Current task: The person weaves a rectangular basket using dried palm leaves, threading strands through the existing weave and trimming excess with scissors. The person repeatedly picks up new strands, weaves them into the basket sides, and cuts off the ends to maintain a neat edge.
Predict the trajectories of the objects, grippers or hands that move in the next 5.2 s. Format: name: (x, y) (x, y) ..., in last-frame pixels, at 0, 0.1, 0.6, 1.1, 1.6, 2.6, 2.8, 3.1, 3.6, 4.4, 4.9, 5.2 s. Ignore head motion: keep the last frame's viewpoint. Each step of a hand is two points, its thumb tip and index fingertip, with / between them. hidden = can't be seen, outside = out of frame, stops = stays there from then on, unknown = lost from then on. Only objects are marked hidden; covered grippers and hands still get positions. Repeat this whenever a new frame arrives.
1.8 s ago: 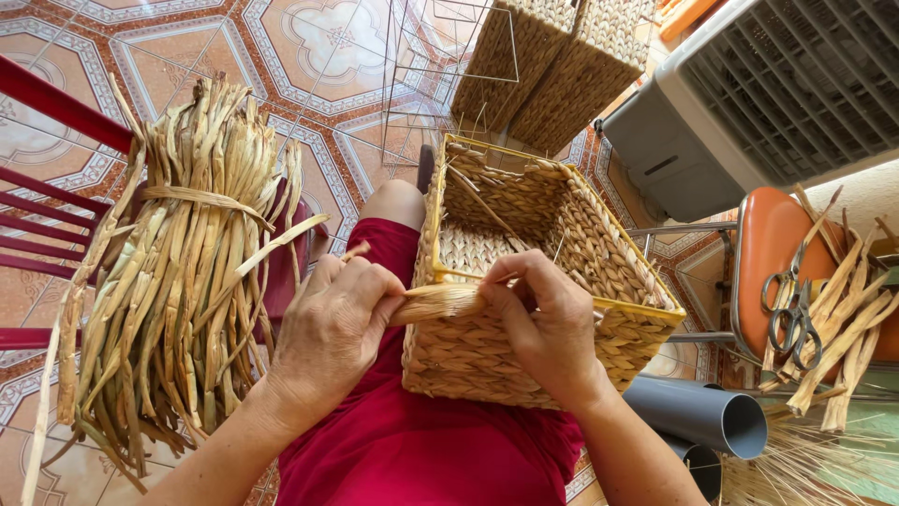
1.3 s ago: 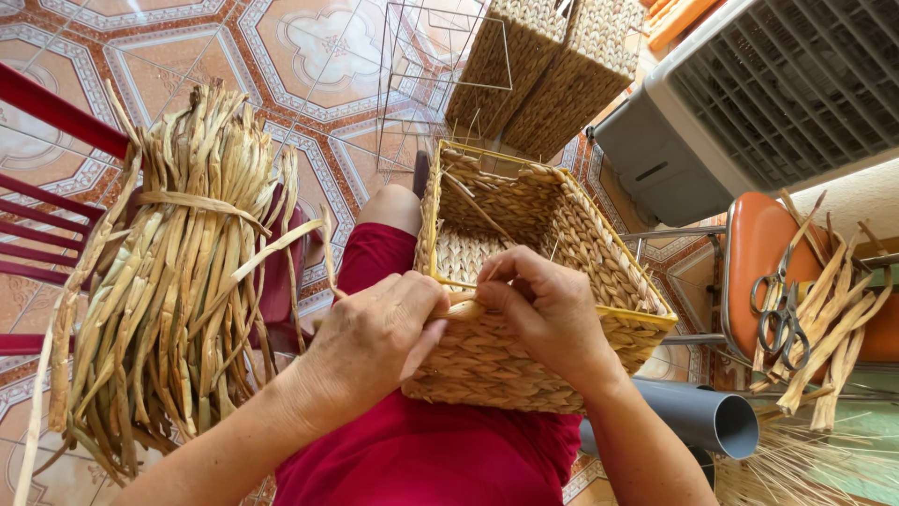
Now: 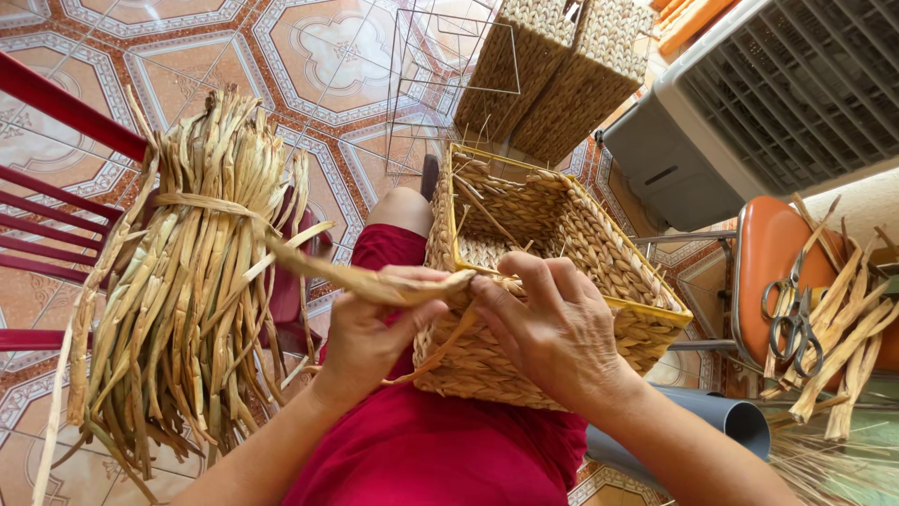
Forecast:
rectangular woven basket with yellow rim: (545, 278) (546, 279) (538, 287) (537, 287) (535, 283) (529, 285) (530, 287) (531, 286) (532, 284) (542, 290) (570, 295) (585, 279)
long thick dried leaf strand: (365, 284) (343, 311) (383, 341) (332, 343) (358, 371) (482, 268) (476, 278) (444, 281) (248, 282) (317, 301) (403, 279) (403, 279)
left hand: (438, 310)/(443, 285) (450, 313)/(452, 290) (473, 305)/(461, 297) (472, 314)/(463, 289) (465, 326)/(459, 306) (427, 295)/(437, 278) (433, 298)/(436, 278) (367, 286)/(380, 286) (0, 263)/(26, 225) (365, 297)/(381, 303) (406, 329)/(401, 311) (492, 298)/(480, 268)
right hand: (483, 312)/(480, 282) (486, 326)/(483, 292) (478, 277)/(470, 277) (475, 282)/(474, 284) (495, 280)/(471, 262) (514, 268)/(498, 257) (504, 277)/(488, 268) (491, 290)/(475, 278) (504, 263)/(495, 250) (475, 314)/(496, 253) (739, 374)/(733, 362) (746, 394)/(741, 381)

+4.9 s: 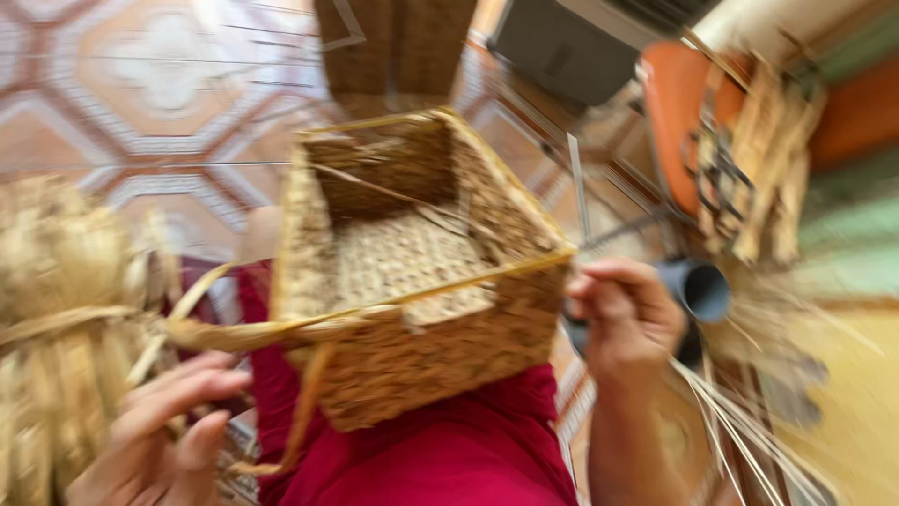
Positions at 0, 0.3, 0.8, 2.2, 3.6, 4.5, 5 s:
rectangular woven basket with yellow rim: (419, 267) (429, 244) (433, 252) (362, 283) (366, 283) (407, 285) (399, 288)
black-handled scissors: (722, 166) (722, 166) (740, 191) (417, 306) (390, 309) (550, 205) (703, 180)
left hand: (233, 391)/(230, 370) (330, 310)/(305, 284) (322, 302)/(309, 302) (320, 362)/(305, 338) (319, 365)/(307, 343) (325, 370)/(294, 354) (274, 388)/(259, 385)
right hand: (604, 278)/(595, 268) (649, 278)/(641, 267) (731, 221)/(747, 210) (454, 363)/(432, 276) (456, 336)/(405, 278) (529, 221)/(531, 176) (687, 201)/(705, 185)

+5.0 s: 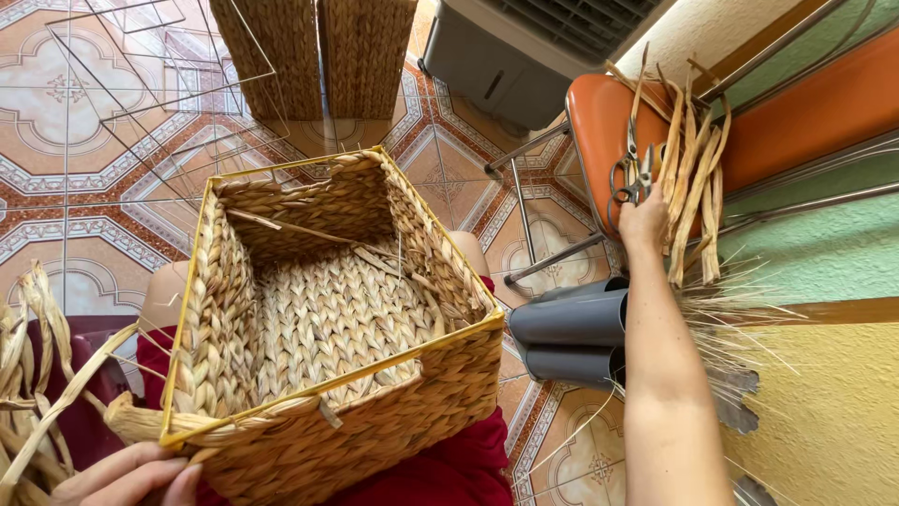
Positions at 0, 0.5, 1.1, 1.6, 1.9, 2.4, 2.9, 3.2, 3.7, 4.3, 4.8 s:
rectangular woven basket with yellow rim: (334, 323) (308, 325) (254, 341) (260, 325) (264, 326) (227, 342) (222, 349) (278, 335) (332, 286) (319, 308) (294, 298)
long thick dried leaf strand: (140, 420) (140, 420) (140, 420) (140, 420) (140, 420) (140, 420) (160, 420) outside (320, 286) (439, 376) (399, 366)
short thin dried leaf strand: hidden hidden outside outside outside (125, 474) (100, 450) (193, 403) (303, 347) (392, 301) (361, 267)
left hand: (196, 451)/(176, 452) (188, 465)/(175, 447) (170, 482)/(175, 433) (196, 482)/(189, 422) (196, 462)/(189, 408) (162, 468)/(114, 468) (139, 446)/(136, 414) (178, 427)/(179, 413) (136, 287)/(148, 263) (161, 371)/(158, 330) (209, 341)/(197, 320)
right hand: (630, 201)/(646, 183) (596, 194)/(601, 171) (287, 449)/(226, 410) (300, 439)/(246, 402) (296, 436)/(253, 389) (237, 417)/(190, 392) (164, 430)/(123, 401) (136, 455)/(116, 426) (472, 241)/(497, 250) (501, 243)/(500, 238) (477, 250)/(478, 239)

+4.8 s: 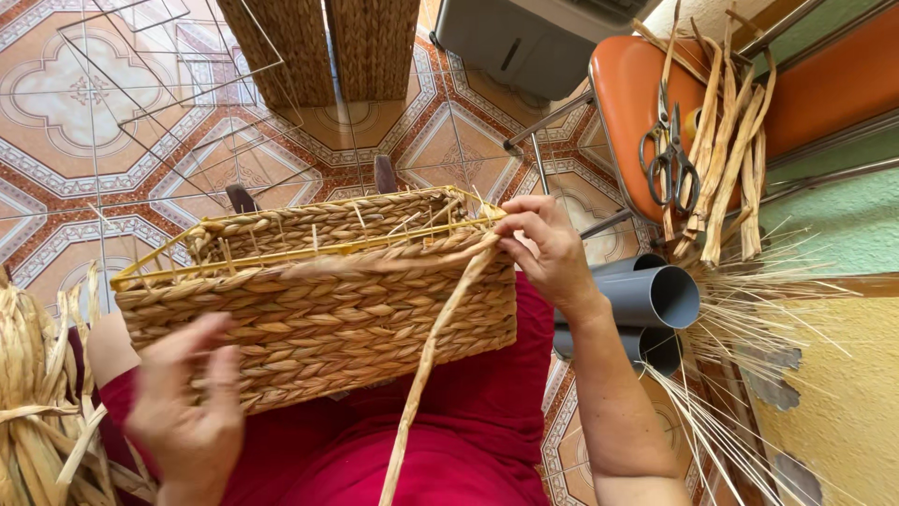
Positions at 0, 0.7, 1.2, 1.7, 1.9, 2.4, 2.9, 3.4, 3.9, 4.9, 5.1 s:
long thick dried leaf strand: (428, 358) (420, 379) (431, 357) (473, 260) (457, 260) (466, 232) (388, 335) (428, 280) (315, 293) (419, 247) (442, 237)
short thin dried leaf strand: (386, 263) (532, 100) (362, 242) (396, 251) (381, 252) (348, 205) (339, 196) (330, 235) (430, 228) (439, 204) (467, 201)
left hand: (242, 344)/(228, 325) (496, 222)/(491, 222) (426, 253)/(415, 254) (473, 280)/(471, 249) (461, 273)/(467, 236) (460, 236)/(448, 249) (447, 228)/(442, 239) (458, 217)/(455, 212) (435, 267)/(411, 224) (473, 267)/(436, 252) (457, 237)/(442, 229)
right hand: (504, 238)/(504, 227) (505, 212)/(501, 207) (489, 221)/(492, 216) (491, 225)/(488, 212) (518, 205)/(509, 197) (479, 232)/(477, 226) (477, 242)/(476, 228) (485, 220)/(485, 212) (472, 237)/(460, 215) (467, 226)/(465, 218) (469, 227)/(470, 219)

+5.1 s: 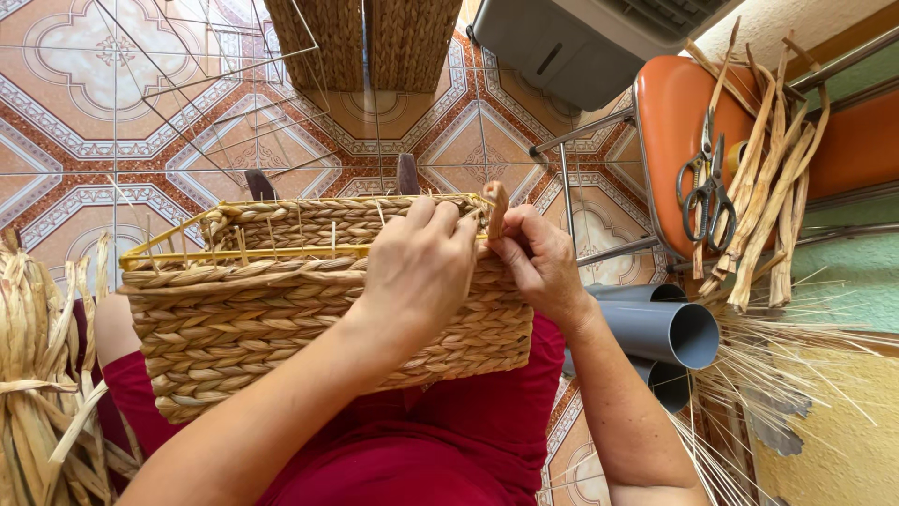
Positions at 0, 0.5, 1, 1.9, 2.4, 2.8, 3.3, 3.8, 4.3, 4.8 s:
long thick dried leaf strand: (471, 246) (464, 270) (452, 298) (397, 172) (338, 255) (360, 263) (337, 267) (313, 272) (320, 266) (408, 311)
short thin dried leaf strand: (496, 208) (380, 266) (361, 285) (338, 275) (427, 290) (409, 313) (435, 238) (423, 211) (452, 230) (353, 254)
left hand: (484, 246)/(469, 236) (463, 269)/(449, 236) (427, 300)/(412, 240) (455, 239)/(451, 235) (411, 266)/(389, 271) (360, 292)/(319, 242) (427, 263)/(408, 241) (414, 349)/(392, 327) (436, 240)/(432, 238) (401, 271)/(388, 248)
right hand: (494, 236)/(497, 227) (485, 239)/(478, 234) (492, 236)/(494, 220) (488, 234)/(485, 221) (463, 240)/(469, 233) (470, 239)/(472, 218) (451, 253)/(452, 238) (454, 243)/(458, 232) (463, 240)/(470, 229) (445, 244)/(444, 237)

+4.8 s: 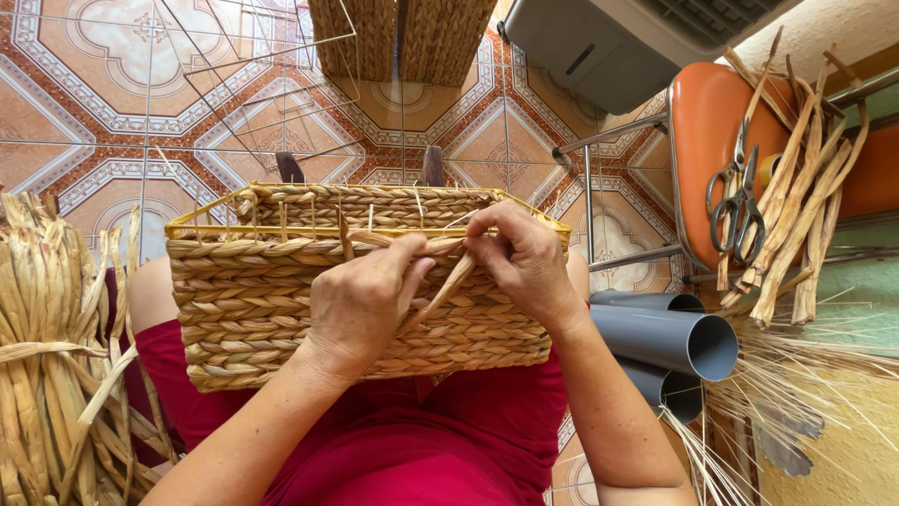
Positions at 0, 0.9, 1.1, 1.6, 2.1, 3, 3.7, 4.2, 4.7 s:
rectangular woven basket with yellow rim: (362, 281) (375, 282) (384, 279) (370, 275) (400, 277) (411, 257) (378, 266) (364, 268) (360, 270)
long thick dried leaf strand: (435, 298) (388, 331) (388, 331) (388, 331) (388, 331) (388, 331) (388, 331) (388, 331) (457, 282)
short thin dried leaf strand: (382, 240) (407, 268) (407, 268) (407, 268) (407, 268) (407, 268) (407, 268) (418, 260) (471, 254)
flat curved dried leaf strand: (49, 347) (49, 347) (49, 347) (49, 347) (53, 347) outside (379, 320) (224, 333) (294, 305)
left hand: (428, 261)/(417, 237) (203, 276)/(173, 237) (199, 302)/(174, 264) (183, 315)/(173, 290) (13, 361)/(2, 363) outside (351, 337)/(345, 318) (365, 326)/(369, 298) (452, 259)/(447, 253)
right hand: (472, 237)/(472, 230) (577, 254)/(575, 228) (566, 277)/(568, 248) (536, 275)/(525, 242) (526, 258)/(518, 226) (567, 262)/(580, 239) (425, 321)/(416, 314) (504, 270)/(500, 249) (481, 262)/(493, 262)

